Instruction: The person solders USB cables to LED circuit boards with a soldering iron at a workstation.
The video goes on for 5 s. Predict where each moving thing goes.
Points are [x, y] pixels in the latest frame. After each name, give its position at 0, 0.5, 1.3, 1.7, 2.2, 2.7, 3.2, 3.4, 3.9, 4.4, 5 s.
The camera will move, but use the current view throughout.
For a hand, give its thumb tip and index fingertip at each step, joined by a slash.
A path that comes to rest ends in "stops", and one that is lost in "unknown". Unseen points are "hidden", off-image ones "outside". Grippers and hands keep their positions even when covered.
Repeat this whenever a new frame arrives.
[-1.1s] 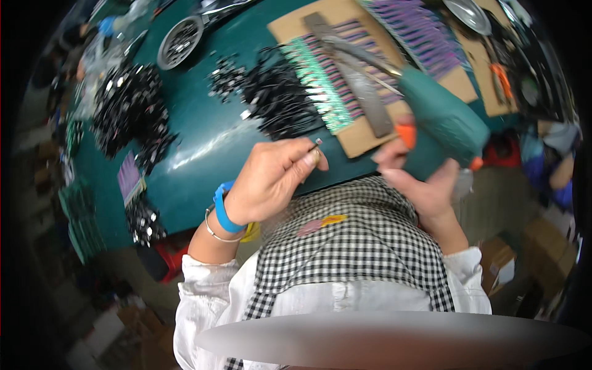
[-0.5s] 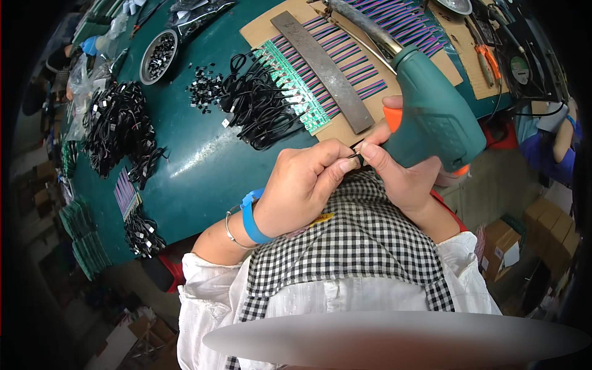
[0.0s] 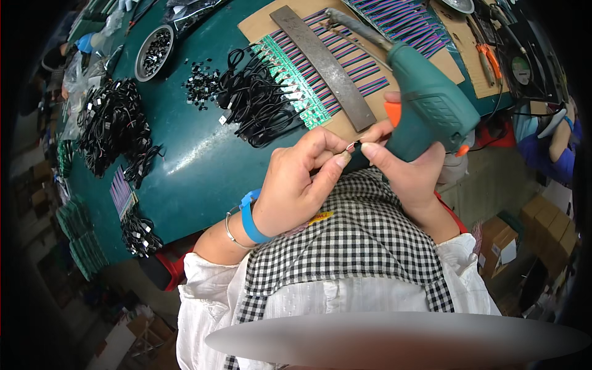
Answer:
green soldering gun with orange trigger: [426, 94] [413, 94] [421, 116] [467, 104] [456, 147] [444, 143] [455, 138] [454, 144] [448, 151] [446, 151] [468, 136]
coiled black USB cable: [333, 157] [328, 165] [323, 175] [287, 130] [292, 121] [293, 118] [295, 118] [292, 119] [291, 124] [292, 125] [281, 133]
left hand: [343, 161]/[342, 154] [346, 156]/[341, 153] [352, 167]/[345, 164] [311, 121]/[305, 121] [307, 115]/[299, 117] [306, 114]/[298, 117] [305, 114]/[299, 117] [306, 114]/[298, 118] [309, 119]/[301, 119] [311, 118]/[303, 118] [302, 130]/[292, 122]
right hand: [369, 143]/[390, 93] [360, 151]/[375, 101] [362, 155]/[380, 108] [414, 147]/[431, 99] [430, 192]/[434, 147] [420, 190]/[423, 152] [429, 188]/[431, 143] [427, 194]/[431, 150] [425, 201]/[427, 161] [424, 198]/[426, 161] [439, 184]/[439, 140]

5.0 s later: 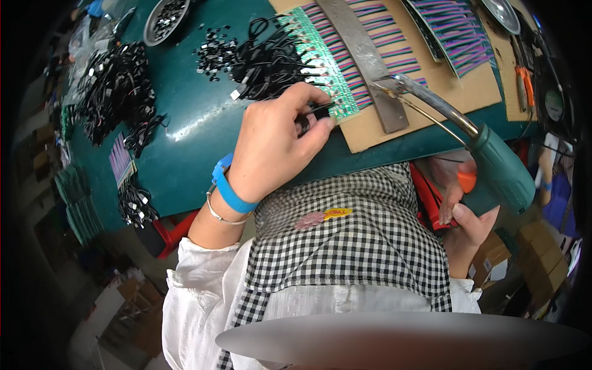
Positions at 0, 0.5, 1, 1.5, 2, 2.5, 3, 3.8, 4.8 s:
green soldering gun with orange trigger: [497, 162] [497, 144] [496, 141] [446, 104] [468, 126] [499, 137] [475, 111] [467, 98] [482, 169]
coiled black USB cable: hidden [155, 127] [167, 113] [357, 153] [375, 164] [386, 189] [360, 154] [343, 155] [326, 101]
left hand: [328, 117]/[319, 106] [164, 130]/[155, 119] [164, 110]/[168, 103] [364, 145]/[360, 143] [385, 166]/[382, 162] [402, 167]/[400, 183] [383, 151]/[384, 153] [380, 150]/[376, 147] [343, 103]/[336, 100]
right hand: [459, 203]/[467, 157] [462, 195]/[467, 142] [458, 194]/[463, 138] [378, 164]/[406, 101] [389, 161]/[422, 112] [413, 150]/[454, 116] [412, 141]/[439, 101] [399, 143]/[428, 95] [442, 209]/[458, 160]

